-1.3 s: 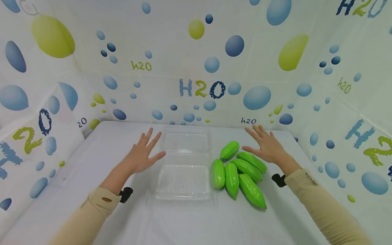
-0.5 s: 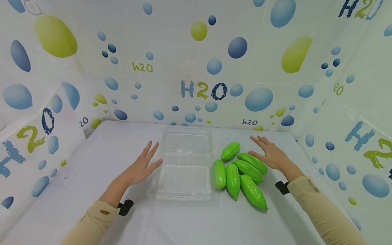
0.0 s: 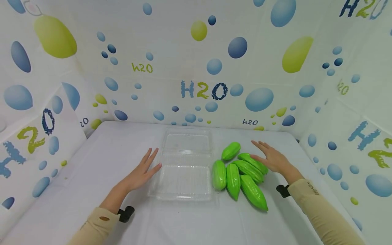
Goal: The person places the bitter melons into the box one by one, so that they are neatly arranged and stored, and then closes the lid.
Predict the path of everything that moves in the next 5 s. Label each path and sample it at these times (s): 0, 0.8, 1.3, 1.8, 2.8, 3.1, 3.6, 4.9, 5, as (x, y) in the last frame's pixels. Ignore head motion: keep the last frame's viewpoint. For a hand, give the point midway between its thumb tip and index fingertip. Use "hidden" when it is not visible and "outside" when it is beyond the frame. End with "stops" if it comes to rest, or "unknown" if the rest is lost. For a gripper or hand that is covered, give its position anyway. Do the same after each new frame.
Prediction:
right hand: (248, 149) (249, 155) (248, 158) (247, 160) (249, 160) (249, 159) (250, 157) (252, 153) (251, 152)

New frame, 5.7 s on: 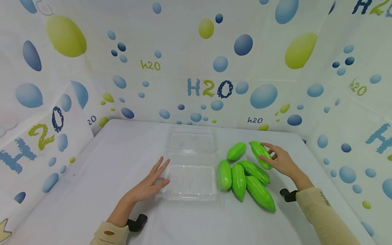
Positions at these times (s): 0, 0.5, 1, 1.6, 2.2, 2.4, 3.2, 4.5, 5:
short green bitter melon: (261, 154) (256, 153) (251, 152) (245, 151) (235, 150) (232, 150) (221, 153) (203, 158) (198, 161)
right hand: (255, 151) (250, 150) (245, 149) (237, 147) (228, 146) (225, 147) (214, 149) (197, 154) (192, 156)

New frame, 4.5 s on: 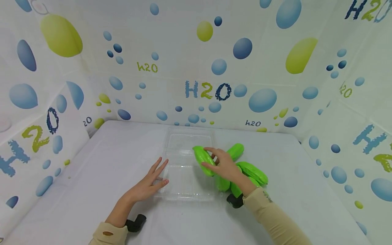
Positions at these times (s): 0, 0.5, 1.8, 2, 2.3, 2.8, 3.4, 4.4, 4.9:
short green bitter melon: (204, 161) (199, 164) (184, 175) (182, 176) (179, 179) (174, 178) (169, 178) stops
right hand: (197, 157) (192, 159) (177, 170) (175, 170) (173, 172) (167, 171) (164, 170) (167, 167) (177, 161)

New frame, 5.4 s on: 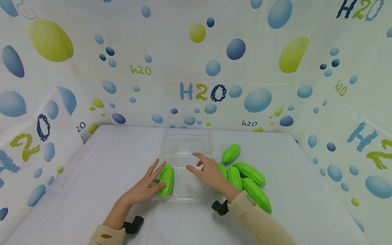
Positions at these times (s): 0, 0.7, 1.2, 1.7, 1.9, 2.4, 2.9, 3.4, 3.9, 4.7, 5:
right hand: (184, 160) (199, 155) (211, 152) (221, 152) (225, 151) (232, 152) (240, 153) (247, 155) (249, 158) (249, 166) (247, 169)

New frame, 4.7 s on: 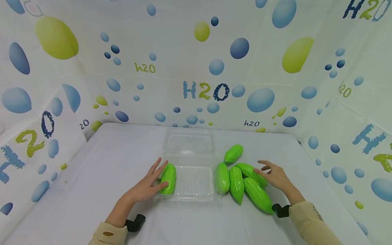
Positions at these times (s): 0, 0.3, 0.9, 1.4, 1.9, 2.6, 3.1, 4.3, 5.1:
tapered green bitter melon: (252, 173) (252, 173) (252, 173) (253, 170) (254, 166) (247, 163) (239, 162) (220, 163) (209, 163)
right hand: (251, 166) (249, 169) (248, 171) (250, 168) (252, 164) (244, 160) (237, 159) (216, 161) (205, 162)

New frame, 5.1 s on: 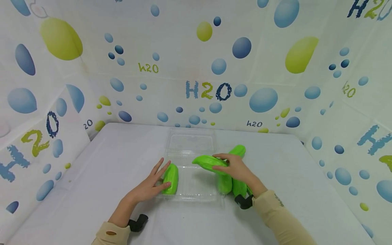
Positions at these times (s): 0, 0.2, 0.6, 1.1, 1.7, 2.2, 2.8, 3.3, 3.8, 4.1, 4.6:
tapered green bitter melon: (211, 163) (209, 163) (204, 164) (201, 164) (197, 168) stops
right hand: (207, 162) (204, 162) (200, 162) (197, 162) (193, 166) (192, 168) (193, 168) (193, 166) (193, 163) (193, 161) (194, 159)

